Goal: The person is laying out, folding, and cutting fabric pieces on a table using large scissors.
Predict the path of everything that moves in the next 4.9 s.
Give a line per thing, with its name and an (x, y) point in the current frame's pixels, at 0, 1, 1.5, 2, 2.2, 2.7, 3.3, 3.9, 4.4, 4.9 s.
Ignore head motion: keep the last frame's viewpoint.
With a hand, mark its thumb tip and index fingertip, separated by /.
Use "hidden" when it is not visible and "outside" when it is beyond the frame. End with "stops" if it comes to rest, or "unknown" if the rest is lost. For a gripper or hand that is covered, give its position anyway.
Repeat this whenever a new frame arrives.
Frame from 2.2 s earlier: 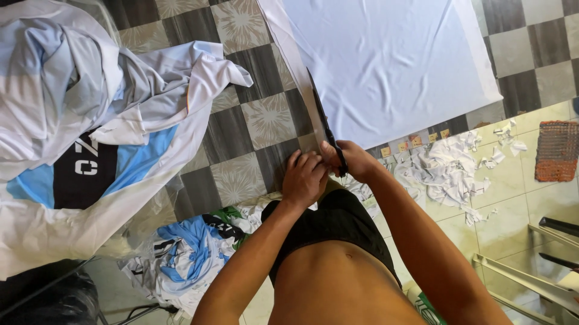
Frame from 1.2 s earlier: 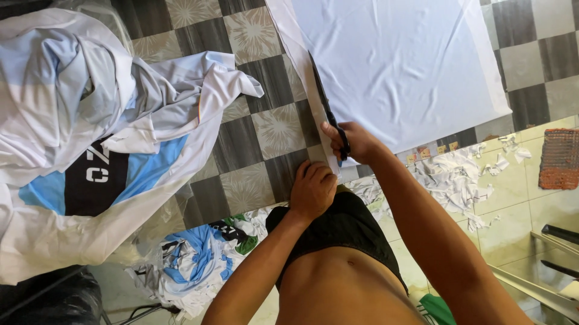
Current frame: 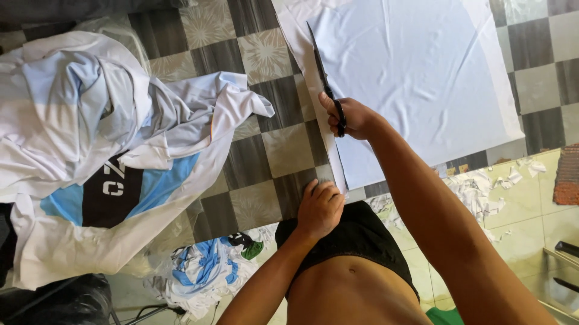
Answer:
large black scissors: (327, 89) (322, 56) (319, 39) (323, 30) (329, 40) (433, 140) (543, 201) (525, 179) (523, 177) (530, 168)
straight white fabric strip: (313, 92) (313, 92) (316, 94) (315, 125) (322, 143) hidden hidden hidden hidden hidden
left hand: (344, 197)/(340, 199) (344, 198)/(340, 201) (338, 203)/(336, 208) (325, 236)/(325, 237) (332, 229)/(331, 229) (354, 231)/(348, 234) (370, 173)/(357, 161) stops
right hand: (318, 92)/(329, 113) (309, 58)/(324, 81) (308, 43)/(323, 66) (314, 37)/(328, 62) (321, 42)/(330, 67) (437, 160)/(427, 168) (553, 220)/(542, 226) (528, 195)/(520, 202) (525, 196)/(527, 204) (536, 184)/(525, 194)

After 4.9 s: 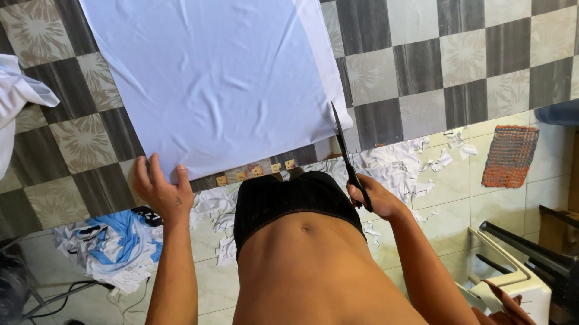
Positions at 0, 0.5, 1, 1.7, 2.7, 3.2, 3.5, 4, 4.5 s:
large black scissors: (349, 167) (345, 162) (342, 154) (338, 141) (336, 135) (336, 126) (334, 123) (332, 111) (330, 101)
right hand: (344, 185)/(348, 193) (340, 181)/(350, 190) (335, 172)/(347, 184) (329, 158)/(340, 172) (326, 159)/(341, 169) (327, 149)/(340, 161) (326, 143)/(338, 157) (322, 129)/(335, 143) (323, 121)/(336, 136)

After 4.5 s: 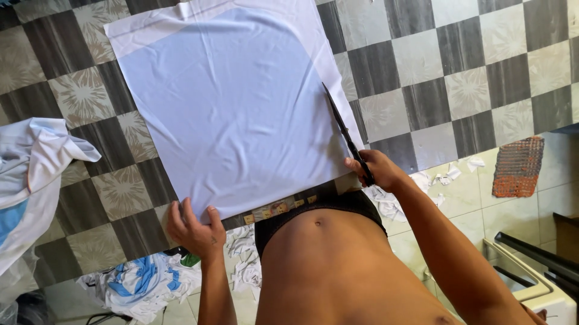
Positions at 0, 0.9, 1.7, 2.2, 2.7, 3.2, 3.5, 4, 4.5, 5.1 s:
large black scissors: (349, 142) (347, 127) (341, 109) (336, 101) (334, 91) (330, 78) (327, 67) (331, 60) (327, 52) (327, 46)
left hand: (209, 206)/(187, 199) (209, 206)/(187, 199) (209, 206)/(187, 199) (210, 206)/(187, 199) (210, 205)/(188, 198) (206, 202)/(187, 197) (206, 203)/(187, 197) (287, 158)/(255, 148) (291, 156)/(255, 150) (288, 163)/(252, 155)
right hand: (344, 160)/(357, 172) (341, 146)/(355, 156) (336, 125)/(350, 137) (331, 117)/(346, 127) (329, 108)/(344, 117) (328, 97)/(347, 101) (326, 87)/(348, 94) (328, 77)/(346, 85) (327, 69)/(347, 73) (331, 64)/(351, 64)

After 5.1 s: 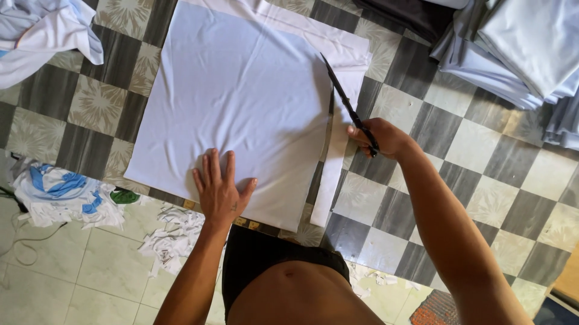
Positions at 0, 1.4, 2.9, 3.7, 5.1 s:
large black scissors: (351, 112) (351, 82) (349, 68) (338, 55) (305, 41)
right hand: (344, 128)/(360, 139) (350, 105)/(370, 112) (355, 94)/(373, 90) (349, 79)/(366, 70) (319, 61)/(332, 54)

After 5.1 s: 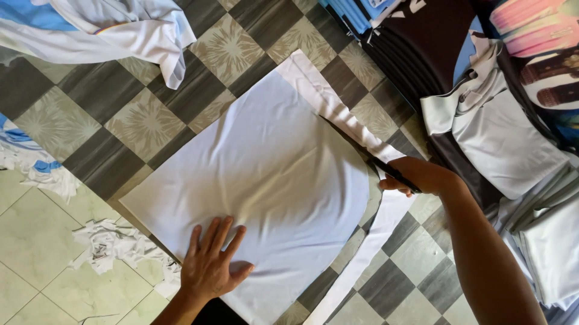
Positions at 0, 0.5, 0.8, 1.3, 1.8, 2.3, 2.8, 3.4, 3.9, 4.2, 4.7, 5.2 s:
large black scissors: (374, 161) (363, 151) (359, 148) (348, 138) (336, 127) (325, 121) (318, 117) (311, 121) (319, 118) (315, 114) (413, 238) (404, 322)
light blue fabric panel: (262, 190) (262, 190) (262, 190) (262, 190) (262, 190) (262, 190) (262, 190) (262, 190) (262, 190) (262, 190) (250, 172) (256, 155)
long curved white fabric strip: (396, 190) (396, 190) (396, 190) (396, 190) (396, 190) (396, 190) (396, 190) (396, 190) (396, 190) (396, 190) (390, 219) (418, 312)
left hand: (252, 265)/(243, 227) (251, 266)/(241, 226) (251, 267)/(240, 226) (250, 268)/(239, 227) (250, 268)/(237, 226) (250, 268)/(235, 228) (252, 269)/(236, 229) (249, 273)/(235, 236) (251, 272)/(237, 234) (251, 271)/(237, 235) (214, 223)/(224, 188) (339, 221)/(337, 217)
right hand: (379, 186)/(395, 187) (370, 179)/(380, 179) (363, 175)/(375, 173) (355, 163)/(364, 161) (338, 150)/(351, 146) (327, 143)/(343, 143) (308, 134)/(329, 139) (298, 133)/(315, 142) (314, 131)/(330, 136) (310, 132)/(331, 136) (391, 251)/(402, 268) (373, 313)/(375, 316)

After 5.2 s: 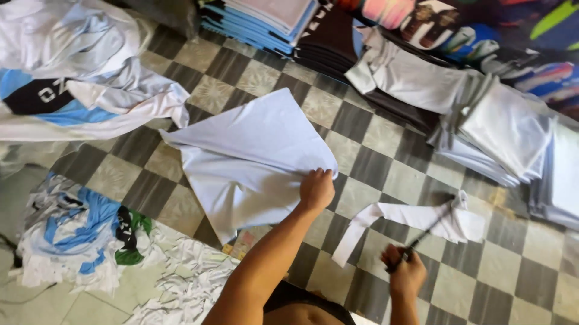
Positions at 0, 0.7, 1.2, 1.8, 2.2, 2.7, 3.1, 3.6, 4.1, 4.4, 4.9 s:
large black scissors: (418, 239) (363, 195) (472, 130) (492, 217) (468, 246) (463, 287) (279, 319) (264, 318) (269, 280) (268, 286) (268, 274)
light blue fabric panel: (253, 164) (284, 184) (304, 148) (305, 117) (302, 160) (304, 172) stops
long curved white fabric strip: (416, 217) (446, 215) stops
left hand: (331, 181)/(327, 179) (346, 209)/(346, 209) (206, 49)/(203, 49) (153, 93)/(145, 76) (170, 136)/(172, 126) (179, 162)/(175, 148) (201, 177)/(195, 152) (200, 180)/(192, 154) (201, 182)/(192, 155) (201, 183)/(192, 156) (197, 186)/(189, 159)
right hand: (390, 243)/(395, 248) (348, 210)/(351, 210) (454, 143)/(448, 135) (461, 216)/(466, 221) (434, 253)/(435, 251) (442, 285)/(429, 284) outside outside (252, 293)/(253, 304) (250, 297)/(252, 311) (249, 284)/(251, 298)

